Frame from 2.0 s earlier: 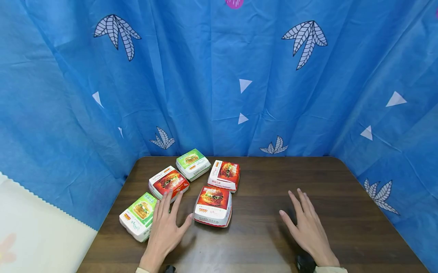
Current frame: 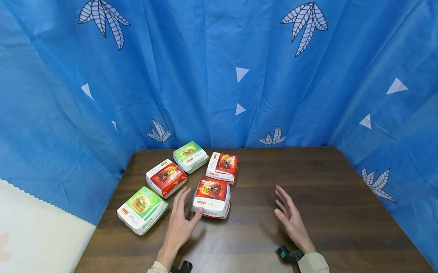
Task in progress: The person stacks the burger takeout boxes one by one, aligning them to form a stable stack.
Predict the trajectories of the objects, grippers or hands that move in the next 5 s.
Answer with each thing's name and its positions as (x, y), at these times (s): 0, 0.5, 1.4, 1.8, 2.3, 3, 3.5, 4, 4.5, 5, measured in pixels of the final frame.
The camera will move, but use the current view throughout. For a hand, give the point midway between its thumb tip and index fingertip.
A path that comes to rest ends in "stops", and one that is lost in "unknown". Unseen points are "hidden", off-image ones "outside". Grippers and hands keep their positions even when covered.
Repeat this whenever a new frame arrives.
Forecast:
red and white burger box: (211, 198) (211, 198) (211, 198) (211, 198) (213, 196) (214, 196) (214, 197) (214, 198) (217, 198) (222, 200)
left hand: (196, 200) (199, 200) (201, 200) (204, 200) (204, 201) (204, 201) (205, 201) (204, 201) (207, 202) (212, 204)

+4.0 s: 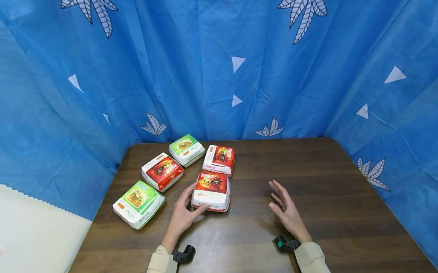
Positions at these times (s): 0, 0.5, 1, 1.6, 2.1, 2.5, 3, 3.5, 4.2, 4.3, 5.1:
red and white burger box: (211, 191) (214, 192) (219, 193) (227, 194) (233, 195) (237, 195) (239, 196) (243, 196) (246, 198) stops
left hand: (202, 195) (204, 196) (209, 197) (218, 198) (224, 199) (228, 200) (231, 201) (236, 202) stops

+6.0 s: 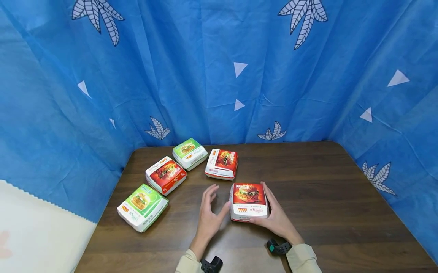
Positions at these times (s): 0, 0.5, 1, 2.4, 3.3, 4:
left hand: (224, 196) (216, 188) (213, 182) (215, 169) (216, 167) (217, 166)

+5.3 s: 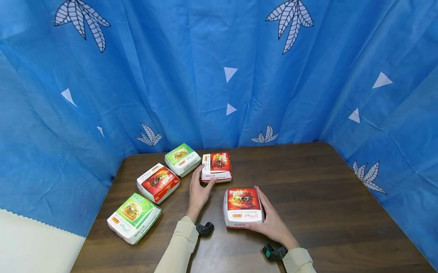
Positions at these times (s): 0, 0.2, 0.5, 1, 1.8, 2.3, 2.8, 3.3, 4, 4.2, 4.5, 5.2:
red and white burger box: (216, 168) (216, 168) (216, 167) (217, 168) (221, 168) (225, 175) (230, 184) (233, 189) (234, 192) (237, 193) (240, 196) (244, 199)
left hand: (209, 172) (208, 172) (207, 173) (208, 174) (211, 174) (215, 181) (220, 191) (224, 197) (227, 200) (229, 201) (232, 203) (235, 206)

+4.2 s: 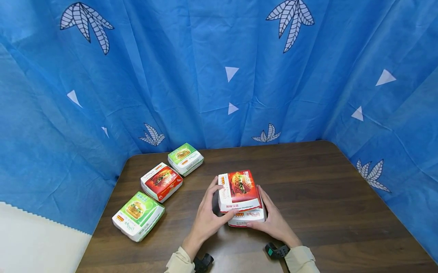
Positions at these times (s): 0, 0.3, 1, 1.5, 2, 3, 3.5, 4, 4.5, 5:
red and white burger box: (239, 191) (242, 194) (246, 197) stops
left hand: (230, 200) (234, 202) (237, 204) (236, 203) (234, 203) (198, 202) (164, 201) (138, 207) (127, 213) (128, 218)
right hand: (252, 205) (253, 205) (250, 208) (252, 207) (259, 203) (258, 197) stops

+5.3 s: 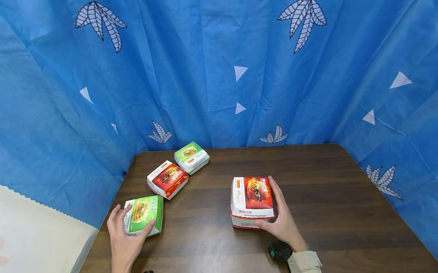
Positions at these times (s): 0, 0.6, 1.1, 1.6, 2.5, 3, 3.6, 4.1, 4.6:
green and white burger box: (143, 216) (143, 216) (142, 216) (141, 216) (163, 211) (185, 214) (200, 217) (203, 219) (200, 214)
left hand: (139, 218) (143, 222) (141, 222) (140, 222) (158, 219) (181, 222) (198, 225) (199, 226) (181, 217)

